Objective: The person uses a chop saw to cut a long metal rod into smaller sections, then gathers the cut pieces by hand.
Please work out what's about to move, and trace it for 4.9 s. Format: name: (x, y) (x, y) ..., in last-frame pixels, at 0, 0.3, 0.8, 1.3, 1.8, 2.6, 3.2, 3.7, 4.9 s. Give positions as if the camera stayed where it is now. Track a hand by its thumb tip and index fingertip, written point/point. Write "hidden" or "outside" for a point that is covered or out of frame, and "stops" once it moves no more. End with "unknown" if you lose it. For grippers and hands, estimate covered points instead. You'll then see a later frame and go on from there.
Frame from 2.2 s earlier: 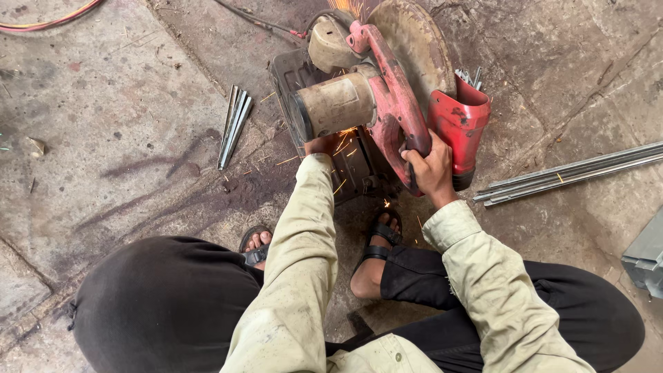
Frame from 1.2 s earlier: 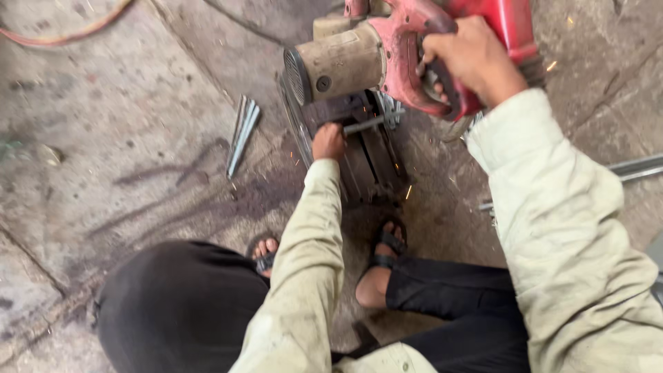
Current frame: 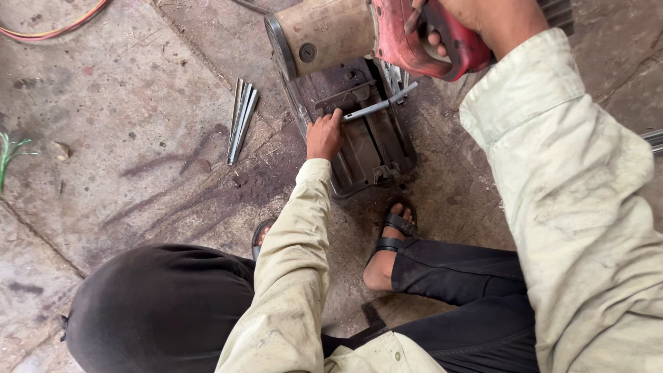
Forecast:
red chop saw: (385, 36) (384, 34) (382, 33) (380, 29) (370, 32) (360, 32) (356, 33) (353, 30) (357, 39)
short metal rod: (368, 110) (366, 111) (351, 137) (342, 147) (349, 137) (343, 124) (343, 128) (397, 145) (379, 155)
left hand: (335, 128)/(337, 114) (340, 130)/(337, 122) (333, 156)/(336, 158) (325, 158)/(321, 163) (322, 146)/(318, 149) (313, 138)/(313, 139) (331, 134)/(323, 135) (381, 145)/(374, 160) (368, 156)/(359, 164)
right hand: (430, 19)/(436, 30) (438, 24)/(442, 35) (449, 28)/(451, 37) (451, 26)/(452, 35) (442, 36)/(445, 44) (439, 38)/(440, 46) (438, 41)/(439, 47) (433, 42)/(435, 47) (426, 45)/(428, 48)

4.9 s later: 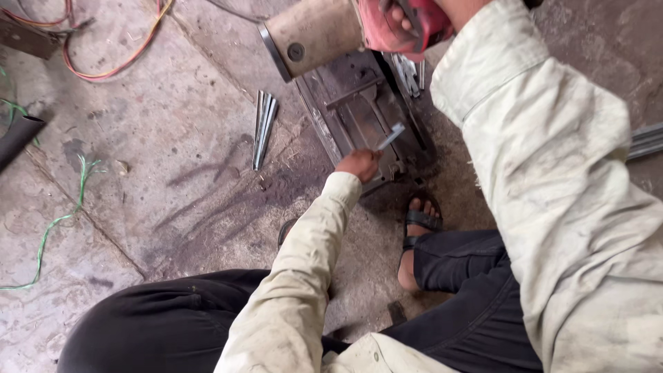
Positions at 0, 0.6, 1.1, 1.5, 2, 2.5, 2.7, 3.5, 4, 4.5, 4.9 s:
red chop saw: (371, 26) (358, 30) (353, 38) (352, 29) (362, 26) (352, 69) (357, 67) (333, 35) stops
short metal rod: (385, 143) (387, 155) (382, 132) (350, 123) (257, 147) (243, 146) stops
left hand: (378, 146)/(374, 154) (369, 162)/(360, 163) (362, 133)/(364, 130) (340, 141)/(335, 144) (267, 167)/(263, 156) (238, 197)/(228, 196) (260, 204)/(254, 200) (280, 137)/(270, 131) (289, 153)/(277, 146) (291, 147)/(283, 140) (297, 137)/(291, 131)
right hand: (400, 24)/(409, 25) (397, 21)/(405, 23) (391, 23)/(400, 24) (387, 25)/(396, 25) (290, 88)/(304, 77) (203, 171)/(214, 149) (220, 171)/(229, 148) (539, 176)/(561, 169) (539, 146)/(555, 152) (547, 154)/(547, 162) (509, 176)/(501, 185)

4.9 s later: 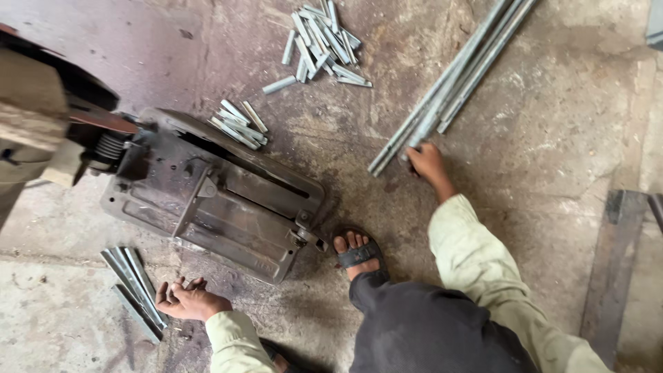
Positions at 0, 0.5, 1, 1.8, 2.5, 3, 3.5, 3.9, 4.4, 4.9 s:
red chop saw: (129, 161) (129, 161) (129, 161) (129, 161) (79, 77) (139, 76) (206, 111) (229, 112) (146, 66) (205, 115)
long metal rod: (479, 67) (333, 135) (292, 161) (181, 333) (157, 352) (143, 355) (155, 349) stops
left hand: (175, 286)/(163, 286) (236, 256)/(220, 239) (240, 233)/(225, 220) (217, 309)/(199, 301) (167, 323)/(170, 336) (149, 330)/(159, 347) (160, 321)/(166, 337) (162, 322)/(169, 339) stops
right hand: (407, 148)/(407, 160) (283, 299)/(282, 298) (305, 307)/(302, 297) outside outside outside (150, 307)/(141, 297) (207, 283)/(200, 267) outside/(16, 199) (149, 301)/(151, 292)

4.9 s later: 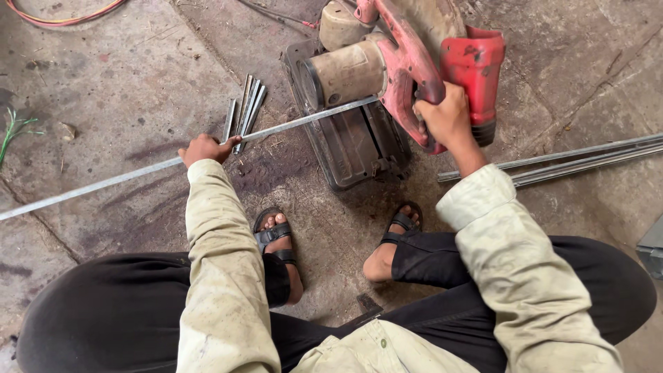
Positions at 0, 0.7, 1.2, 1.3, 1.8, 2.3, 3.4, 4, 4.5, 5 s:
red chop saw: (399, 70) (405, 84) (398, 69) (398, 77) (397, 86) (400, 89) (402, 94) (404, 57) (400, 59) (402, 80)
left hand: (242, 137)/(220, 155) (243, 139)/(221, 156) (240, 139)/(219, 159) (242, 139)/(219, 160) (241, 140)/(218, 160) (242, 140)/(219, 156) (243, 143)/(221, 158) (245, 142)/(223, 159) (267, 128)/(242, 143) (270, 132)/(246, 149)
right hand: (418, 103)/(421, 101) (422, 123)/(429, 118) (428, 79)/(426, 80) (422, 101)/(419, 101) (416, 124)/(415, 122) (415, 131)/(417, 127) (415, 138)/(424, 120) (432, 63)/(433, 64) (426, 67)/(428, 69) (424, 111)/(425, 107)

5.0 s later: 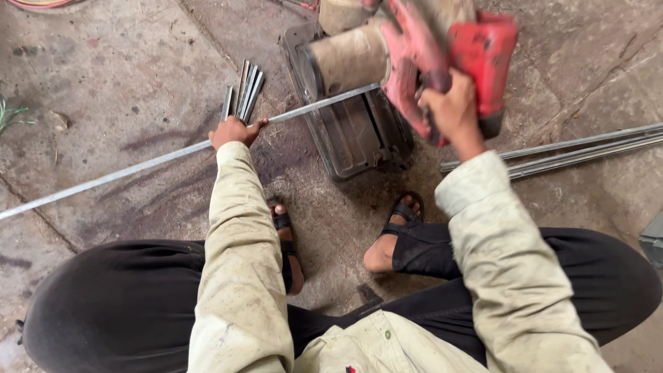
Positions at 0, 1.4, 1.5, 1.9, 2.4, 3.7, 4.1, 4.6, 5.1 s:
red chop saw: (402, 60) (397, 60) (399, 67) (400, 70) (392, 76) (392, 8) (389, 28) (384, 60) (386, 74)
long metal rod: (199, 147) (195, 147) (195, 149) (189, 153) (193, 156) (192, 158) (200, 155) stops
left hand: (268, 120)/(244, 138) (272, 121)/(246, 135) (273, 121)/(246, 136) (268, 123)/(247, 131) (261, 130)/(241, 136) (282, 126)/(259, 135) (286, 121)/(259, 135) (289, 123)/(263, 138) (287, 124)/(264, 132)
right hand: (425, 93)/(426, 88) (422, 96)/(420, 91) (419, 108)/(417, 102) (418, 117)/(422, 111) (409, 124)/(430, 94) (411, 3)/(409, 16) (414, 42)/(410, 45) (407, 104)/(406, 102) (407, 124)/(407, 114)

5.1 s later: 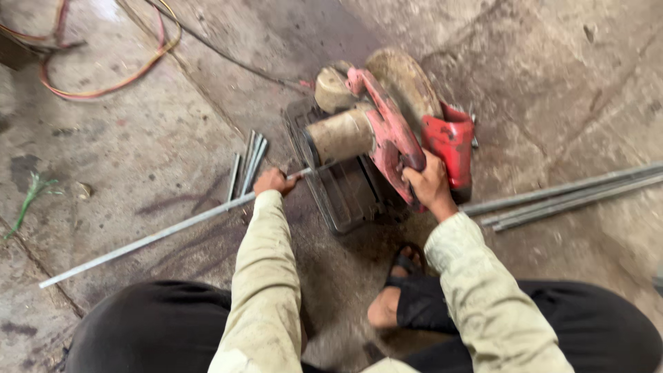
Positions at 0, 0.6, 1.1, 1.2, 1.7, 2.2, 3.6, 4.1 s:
red chop saw: (385, 130) (382, 87) (381, 112) (380, 121) (381, 134) (382, 139) (370, 75) (371, 92)
long metal rod: (223, 208) (220, 207) (206, 213) (211, 209) (225, 211) (225, 210) (221, 213) (234, 194)
left hand: (301, 174)/(280, 182) (300, 173)/(284, 180) (297, 175)/(274, 184) (298, 175)/(276, 183) (300, 178)/(281, 186) (299, 178)/(283, 187) (262, 192)/(244, 205) (290, 172)/(271, 182)
right hand: (406, 169)/(406, 161) (405, 107)/(403, 110) (400, 132)/(402, 128) (399, 148)/(404, 141) (398, 171)/(403, 166) (401, 175)/(405, 168) (385, 53)/(386, 58) (391, 92)/(390, 101)

